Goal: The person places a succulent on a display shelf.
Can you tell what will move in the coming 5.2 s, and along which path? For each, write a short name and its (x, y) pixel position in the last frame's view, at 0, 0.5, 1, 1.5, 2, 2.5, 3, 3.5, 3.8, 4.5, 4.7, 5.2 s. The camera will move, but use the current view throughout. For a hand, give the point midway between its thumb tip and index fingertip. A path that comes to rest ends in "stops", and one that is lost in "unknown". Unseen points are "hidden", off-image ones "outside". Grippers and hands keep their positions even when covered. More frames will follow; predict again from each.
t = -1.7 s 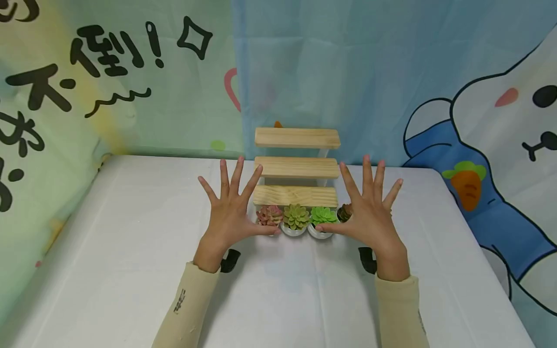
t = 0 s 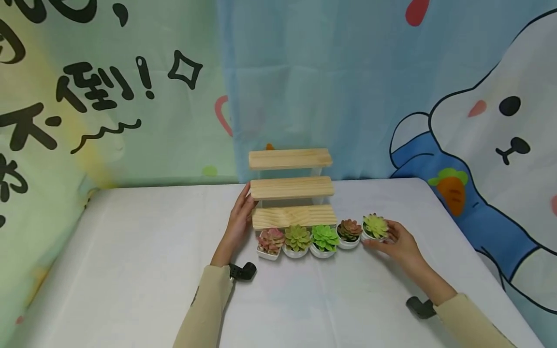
pale yellow-green succulent in round white pot: (373, 229) (374, 229) (377, 224) (382, 207) (376, 189) (364, 177) (339, 166) (310, 157) (300, 151) (283, 146) (279, 145) (276, 146)
right hand: (385, 227) (387, 226) (390, 221) (394, 205) (388, 189) (380, 177) (354, 164) (327, 156) (316, 151) (299, 147) (295, 146) (290, 148)

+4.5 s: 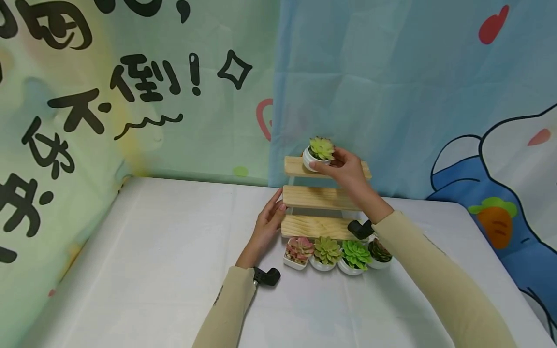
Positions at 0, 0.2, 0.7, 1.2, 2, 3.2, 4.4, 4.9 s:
right hand: (334, 156) (330, 155) (325, 157) (330, 156) (362, 169) (403, 224) (391, 249) (392, 249)

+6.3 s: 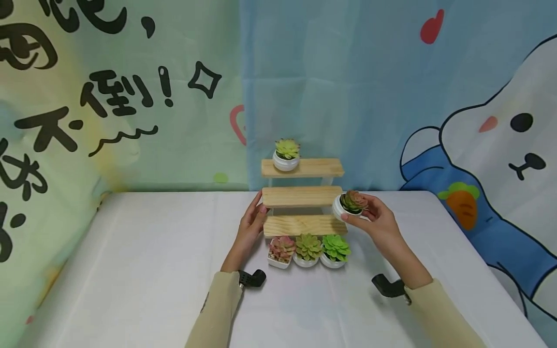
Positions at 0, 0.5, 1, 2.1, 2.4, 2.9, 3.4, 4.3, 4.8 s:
red and dark green succulent in round white pot: (350, 206) (341, 191) (336, 174) (322, 156) stops
right hand: (362, 201) (355, 186) (350, 172) (337, 154) (338, 154) (343, 159) (352, 164) (360, 197) (360, 217)

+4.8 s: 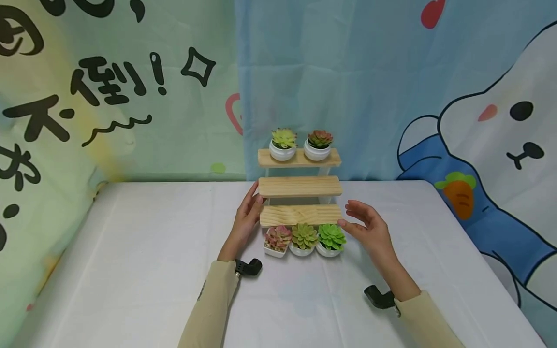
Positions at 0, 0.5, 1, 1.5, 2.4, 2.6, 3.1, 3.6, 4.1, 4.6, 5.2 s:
bright green succulent in round white pot: (331, 240) (331, 240) (331, 241) (331, 240) (337, 238) (337, 236) (331, 222) (321, 208) (313, 190) (299, 180) (288, 176)
right hand: (357, 207) (354, 227) (346, 236) (346, 235) (351, 233) (352, 231) (346, 218) (336, 205) (328, 188) (314, 179) (305, 176)

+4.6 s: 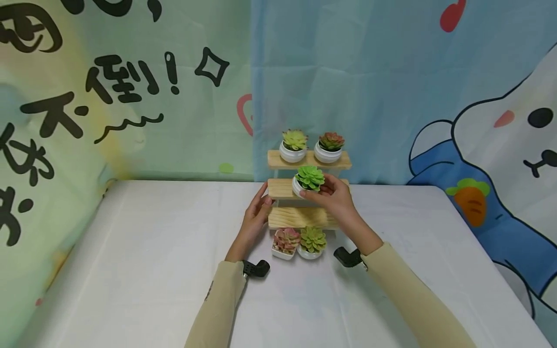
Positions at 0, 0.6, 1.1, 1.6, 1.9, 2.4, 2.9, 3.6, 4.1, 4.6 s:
bright green succulent in round white pot: (308, 182) (297, 178) stops
right hand: (324, 181) (314, 178) (314, 180) (323, 185) (329, 191) (339, 208) (341, 229) (330, 239) (327, 239) (335, 239)

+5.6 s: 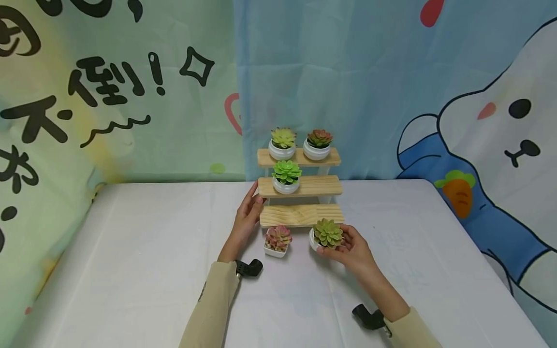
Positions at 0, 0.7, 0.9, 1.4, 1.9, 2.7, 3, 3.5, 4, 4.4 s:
olive green succulent in round white pot: (326, 236) (333, 216) (331, 211) (330, 196) (328, 182) (322, 176) stops
right hand: (341, 232) (348, 214) (347, 209) (345, 194) (343, 182) (339, 176) (338, 176) (341, 178) (345, 187) (341, 197)

